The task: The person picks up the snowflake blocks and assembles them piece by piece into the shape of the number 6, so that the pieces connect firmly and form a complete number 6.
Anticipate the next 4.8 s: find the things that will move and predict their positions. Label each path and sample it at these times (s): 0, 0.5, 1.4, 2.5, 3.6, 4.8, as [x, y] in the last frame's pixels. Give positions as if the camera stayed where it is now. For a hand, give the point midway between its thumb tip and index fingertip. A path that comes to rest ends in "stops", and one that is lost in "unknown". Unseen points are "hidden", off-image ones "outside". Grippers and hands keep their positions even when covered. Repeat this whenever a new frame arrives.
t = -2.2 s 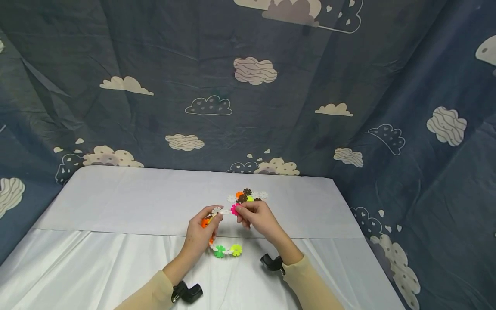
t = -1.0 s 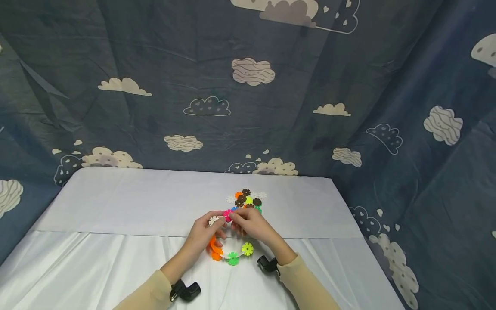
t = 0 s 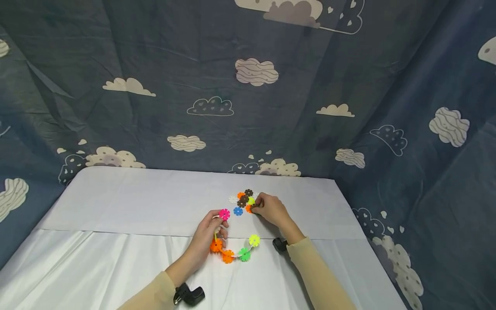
multicolored snowflake block chain: [222, 252] [224, 253] [228, 257] stops
pink snowflake block: [225, 214] [223, 217] [224, 221] [218, 222] [221, 223] [216, 226]
brown snowflake block: [253, 208] [239, 212] [232, 219] [228, 219] [230, 220] hidden
brown snowflake block: [260, 202] [260, 202] [260, 202] [259, 203] [237, 218] [226, 214]
right hand: [261, 208] [248, 215] [240, 220] [267, 204] [246, 219] [258, 209]

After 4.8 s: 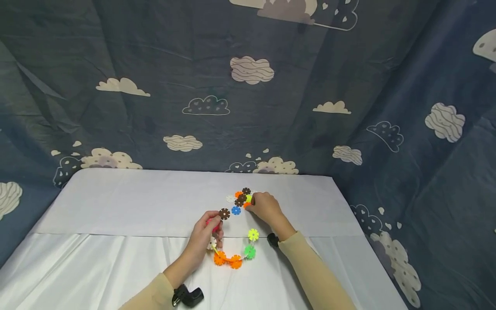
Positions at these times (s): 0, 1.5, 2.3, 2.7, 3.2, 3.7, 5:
pink snowflake block: [214, 226] [211, 225] [216, 238] hidden hidden hidden hidden
brown snowflake block: [224, 214] [225, 214] hidden hidden hidden hidden [212, 221]
orange snowflake block: [248, 204] [232, 215] [227, 217] [227, 220] [228, 221] [228, 222] [220, 218]
green snowflake block: hidden hidden hidden [261, 212] [250, 211] [238, 219] [228, 216]
right hand: [256, 207] [241, 216] [253, 203] [268, 213] [258, 215] [247, 221] [258, 206]

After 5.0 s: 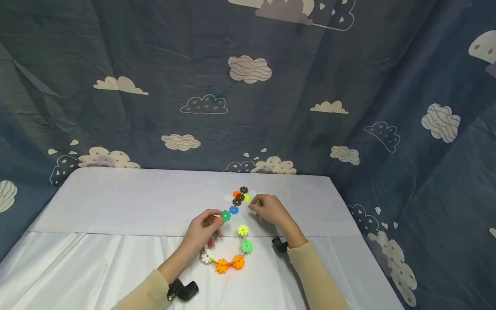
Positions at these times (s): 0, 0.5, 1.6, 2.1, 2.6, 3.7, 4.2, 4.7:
multicolored snowflake block chain: [229, 264] [228, 265] [229, 268] [228, 268] [227, 267] [227, 266] [225, 239] [208, 241]
brown snowflake block: [209, 220] [208, 222] [207, 222] [208, 222] [208, 222] [209, 225] [223, 198] [221, 200]
orange snowflake block: [218, 217] [217, 218] [216, 218] [216, 220] [216, 218] [219, 220] [231, 199] [228, 205]
green snowflake block: [226, 215] [225, 215] [224, 216] [225, 217] [224, 216] [227, 218] [239, 200] [235, 209]
blue snowflake block: [234, 210] [233, 208] [231, 217] [231, 219] [231, 219] [233, 223] [245, 206] [236, 219]
left hand: [231, 215] [231, 213] [231, 214] [231, 215] [231, 214] [234, 216] [220, 206] [216, 202]
right hand: [255, 206] [242, 212] [237, 219] [241, 218] [251, 231] [247, 227] [256, 212] [246, 228]

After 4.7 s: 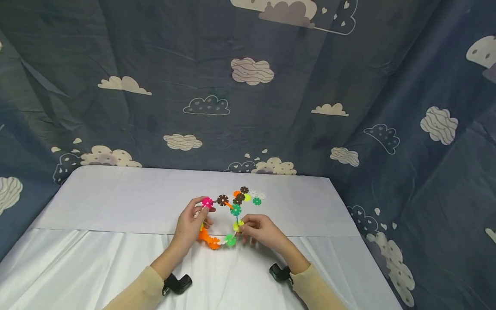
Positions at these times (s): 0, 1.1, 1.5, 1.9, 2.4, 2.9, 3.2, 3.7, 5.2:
multicolored snowflake block chain: [209, 240] [197, 263] stops
pink snowflake block: [208, 202] [222, 227] [222, 228] [222, 227] [222, 227] [222, 230] [222, 229] [222, 229] [219, 223]
brown snowflake block: [215, 201] [229, 232] [229, 233] hidden hidden hidden hidden hidden hidden
brown snowflake block: [222, 200] [235, 237] [235, 237] hidden hidden hidden [235, 237] [235, 239] [233, 231]
orange snowflake block: [229, 205] [237, 245] [237, 246] [237, 246] [237, 246] [238, 248] [238, 248] [237, 248] [237, 239]
green snowflake block: [236, 209] [238, 255] [239, 256] [239, 257] [239, 257] [240, 259] [239, 258] [239, 258] [240, 249]
blue snowflake block: [237, 219] [234, 264] [234, 265] [234, 266] [234, 266] [235, 268] [235, 267] [234, 267] [237, 259]
brown snowflake block: [237, 201] [239, 210] [235, 221] [231, 226] [231, 226] [231, 229] [231, 227] [230, 227] [228, 220]
brown snowflake block: [240, 197] [240, 197] [240, 197] [240, 197] [240, 197] [240, 197] [240, 197] [236, 202] [237, 215]
left hand: [218, 202] [231, 225] [232, 226] [232, 227] [232, 227] [232, 228] [233, 228] [234, 228] [232, 222]
right hand: [246, 227] [248, 212] [243, 221] [241, 226] [241, 227] [238, 228] [243, 220] [246, 204] [246, 219]

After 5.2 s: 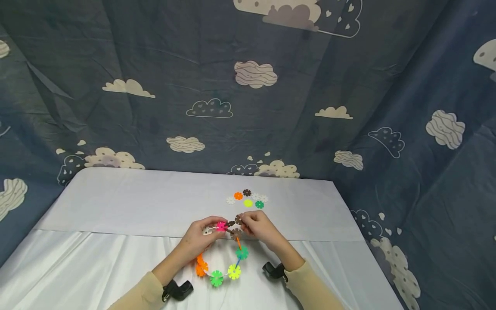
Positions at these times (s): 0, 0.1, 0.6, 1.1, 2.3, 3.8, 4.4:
multicolored snowflake block chain: [201, 268] [201, 268] [202, 268] [200, 274] [202, 279] [200, 282] [207, 282]
pink snowflake block: [221, 226] [221, 226] [221, 227] [220, 239] [217, 245] [216, 245] [212, 241]
brown snowflake block: [236, 234] [236, 234] hidden hidden [233, 241] [230, 242] [226, 236]
brown snowflake block: [239, 220] [239, 219] [235, 222] [231, 226] [229, 227] [229, 229] [222, 226]
yellow snowflake block: [248, 203] [248, 203] [248, 203] [248, 203] [250, 213] [235, 225] [225, 219]
right hand: [249, 222] [248, 222] [244, 224] [241, 228] [258, 214] [243, 222] [266, 206]

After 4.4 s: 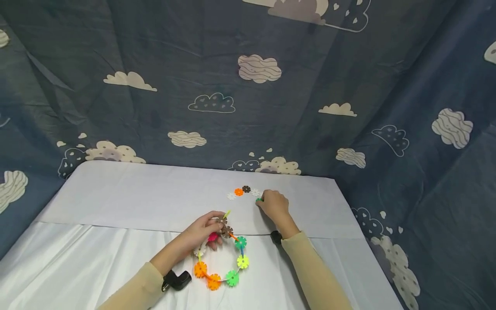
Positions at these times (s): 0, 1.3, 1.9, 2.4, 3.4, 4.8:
multicolored snowflake block chain: [207, 276] [213, 289] [211, 289] [214, 287] [227, 293] [223, 294]
pink snowflake block: [212, 237] [213, 246] [214, 247] [211, 246] [212, 254] [209, 256]
brown snowflake block: [227, 232] [227, 240] [227, 240] [225, 237] [226, 242] [224, 244]
brown snowflake block: [222, 222] [222, 235] [222, 237] [218, 234] [216, 237] [215, 238]
yellow snowflake block: [226, 214] [227, 221] [225, 224] [223, 225] [217, 227] [216, 228]
green snowflake block: [260, 201] [233, 213] [229, 217] [225, 213] [221, 219] [220, 219]
white snowflake block: [231, 196] [231, 196] [231, 196] [232, 193] [233, 212] [229, 214]
right hand: [267, 203] [244, 214] [240, 217] [239, 193] [241, 213] [236, 215]

